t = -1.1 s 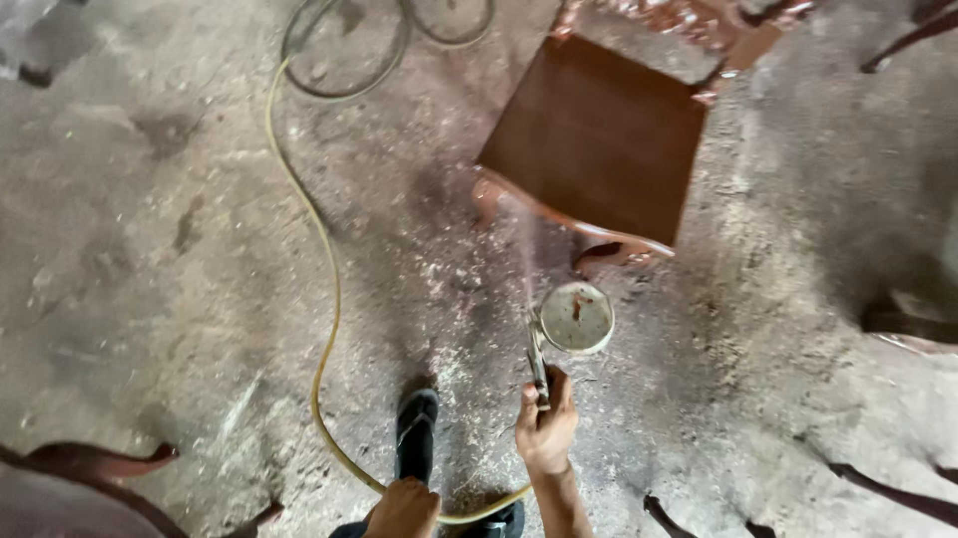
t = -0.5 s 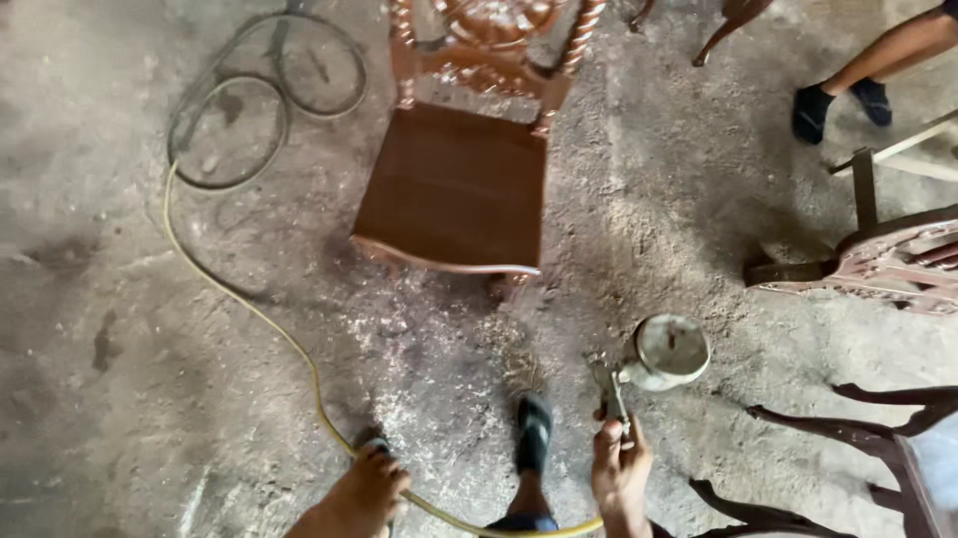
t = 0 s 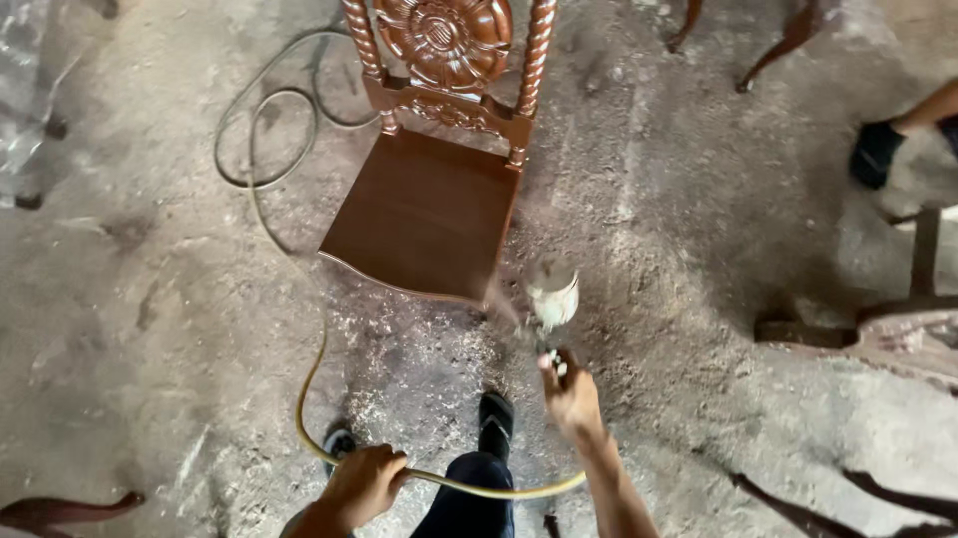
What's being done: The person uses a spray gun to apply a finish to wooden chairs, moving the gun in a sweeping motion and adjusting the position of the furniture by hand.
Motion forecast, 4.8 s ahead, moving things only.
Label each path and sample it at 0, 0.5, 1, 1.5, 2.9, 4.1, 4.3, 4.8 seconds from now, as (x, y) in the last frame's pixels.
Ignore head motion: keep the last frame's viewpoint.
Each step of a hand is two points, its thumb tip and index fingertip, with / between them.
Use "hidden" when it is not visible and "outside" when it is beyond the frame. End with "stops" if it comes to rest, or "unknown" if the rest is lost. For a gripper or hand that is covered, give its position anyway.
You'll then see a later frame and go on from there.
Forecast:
metal spray gun with paint cup: (549, 314) (619, 204) (621, 194) (618, 201) (758, 56) (353, 318) (311, 315) (479, 324)
long yellow air hose: (322, 344) (333, 332) (343, 330) (351, 329) (341, 310) (220, 307) (209, 317) (282, 285)
left hand: (408, 480)/(398, 477) (439, 449)/(423, 456) (452, 442)/(440, 451) (458, 440)/(448, 444) (452, 395)/(441, 397) (326, 385)/(342, 373) (300, 393)/(315, 376) (268, 392)/(258, 379)
right hand: (546, 358)/(552, 359) (596, 247)/(596, 259) (598, 239)/(597, 249) (596, 245)/(598, 252) (689, 150)/(675, 162) (352, 401)/(347, 370) (328, 400)/(323, 374) (437, 376)/(434, 375)

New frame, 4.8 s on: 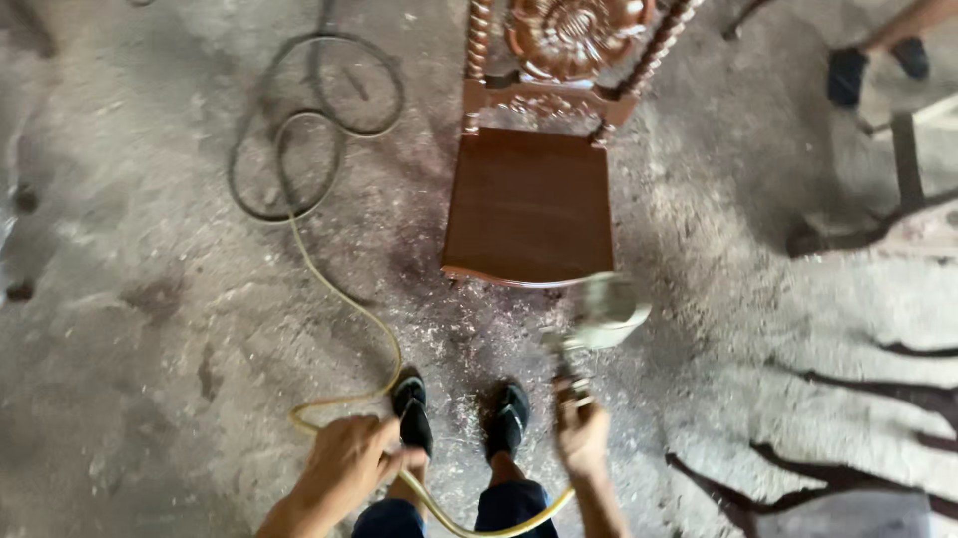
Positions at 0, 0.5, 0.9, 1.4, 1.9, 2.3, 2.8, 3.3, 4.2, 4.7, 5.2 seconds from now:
metal spray gun with paint cup: (593, 329) (659, 295) (534, 278) (569, 257) (674, 272) (536, 230) (620, 236) (559, 191) (698, 98) outside (509, 39)
long yellow air hose: (389, 336) (402, 319) (382, 313) (378, 311) (393, 301) (372, 291) (360, 283) (382, 260) (323, 226) (303, 233) (246, 96)
left hand: (420, 458)/(396, 447) (411, 428)/(411, 413) (354, 416)/(358, 391) (375, 405)/(376, 379) (406, 401)/(403, 386) (362, 379)/(362, 351) (383, 363)/(383, 338) (403, 340)/(398, 315) (397, 282)/(389, 263) (281, 223)/(279, 204) (229, 85)/(230, 66)
right hand: (566, 391)/(557, 390) (627, 328)/(615, 333) (506, 323)/(506, 333) (542, 294)/(538, 304) (632, 290)/(627, 312) (517, 273)/(515, 281) (590, 262)/(583, 277) (547, 234)/(543, 243) (652, 153)/(625, 169) (519, 75)/(536, 80) (439, 88)/(448, 108)

